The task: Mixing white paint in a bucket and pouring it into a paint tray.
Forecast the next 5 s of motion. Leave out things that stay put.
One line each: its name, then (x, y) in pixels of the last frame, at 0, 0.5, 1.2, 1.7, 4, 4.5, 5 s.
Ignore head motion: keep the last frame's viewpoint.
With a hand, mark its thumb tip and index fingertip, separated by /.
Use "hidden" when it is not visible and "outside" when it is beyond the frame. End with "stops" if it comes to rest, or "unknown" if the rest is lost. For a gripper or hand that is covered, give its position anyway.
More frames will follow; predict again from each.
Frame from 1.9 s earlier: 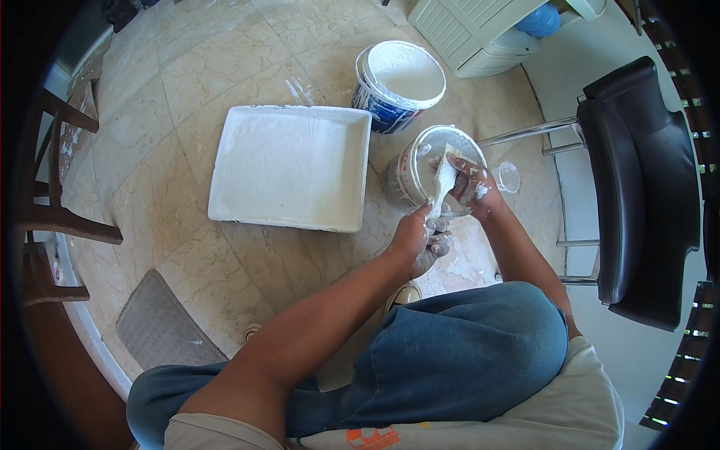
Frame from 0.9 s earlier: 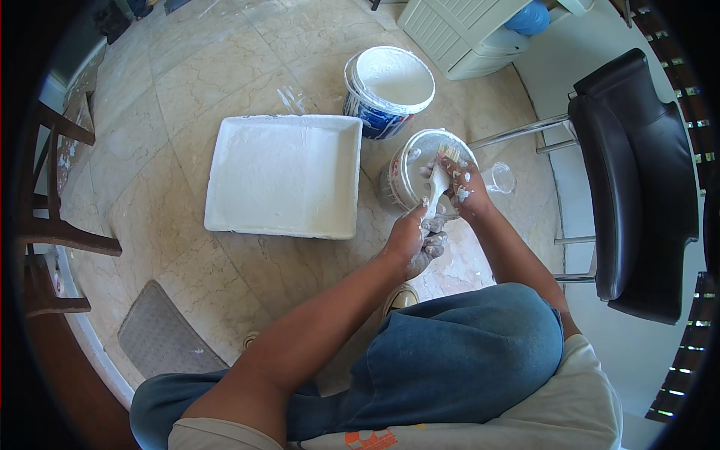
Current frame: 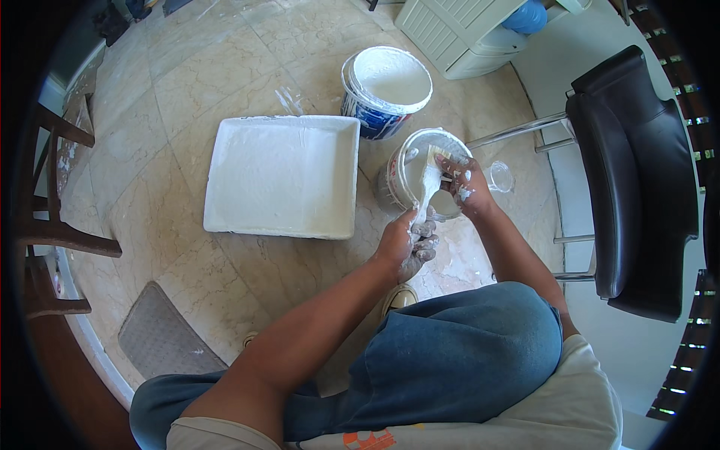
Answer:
white paintbrush: (431, 182) (434, 181) (437, 186) (440, 188) (456, 189) stops
left hand: (417, 206)/(430, 214) (421, 206)/(435, 213) (423, 207)/(441, 214) (427, 210)/(442, 218) (443, 200)/(455, 213) (442, 205)/(448, 218) (448, 199)/(458, 216)
right hand: (438, 159)/(435, 157) (457, 143)/(433, 150) (441, 154)/(433, 157) (446, 155)/(440, 157) (474, 156)/(455, 151) (480, 147)/(459, 138) (480, 179)/(470, 165)

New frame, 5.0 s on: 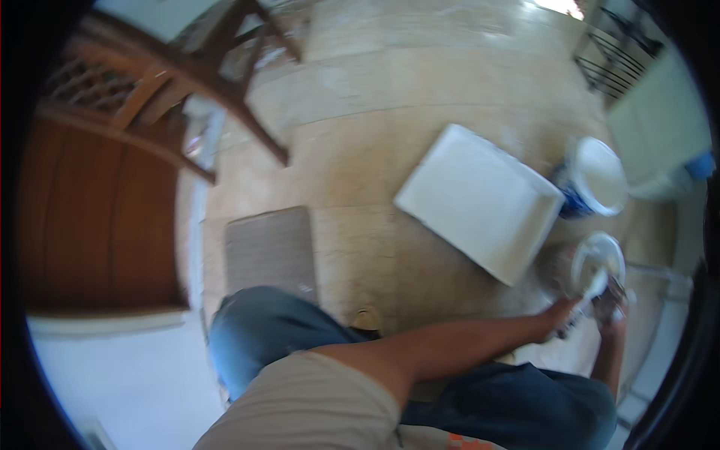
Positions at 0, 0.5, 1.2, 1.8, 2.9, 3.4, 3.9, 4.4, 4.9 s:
white paintbrush: (592, 292) (583, 284) (607, 293) (622, 274) (613, 283) (613, 287) (610, 284) (590, 277) (582, 269)
left hand: (580, 295)/(579, 314) (569, 300)/(569, 312) (378, 217)/(366, 219) (116, 303)/(97, 278) (113, 311)/(94, 282) (113, 302)/(95, 277) (325, 249)/(305, 252) (563, 297)/(560, 291) (563, 287)/(563, 283)
right hand: (608, 292)/(606, 276) (598, 266)/(590, 259) (621, 282)/(616, 267) (619, 256)/(618, 254) (616, 265)/(611, 266) (617, 268)/(614, 263) (620, 268)/(614, 260) (605, 256)/(596, 251) (605, 264)/(591, 243)

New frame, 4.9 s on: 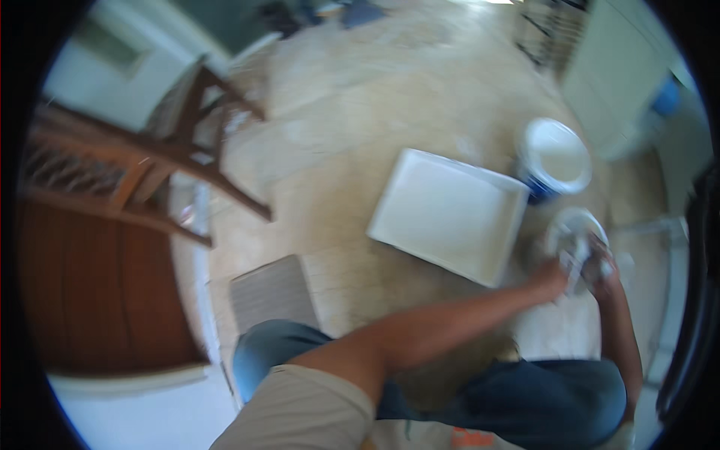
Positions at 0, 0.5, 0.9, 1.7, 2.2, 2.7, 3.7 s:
white paintbrush: (578, 256) (576, 262) (580, 266) (573, 261) (573, 259) (587, 272) (583, 264)
left hand: (563, 279)/(563, 275) (564, 283)/(556, 285) (565, 286)/(557, 290) (553, 280)/(549, 282) (555, 278)/(548, 283) (568, 288)/(563, 288) (566, 275)/(569, 286)
right hand: (599, 246)/(583, 229) (584, 239)/(579, 239) (586, 237)/(580, 237) (589, 241)/(585, 240) (600, 232)/(588, 230) (600, 239)/(593, 242) (612, 245)/(592, 239)

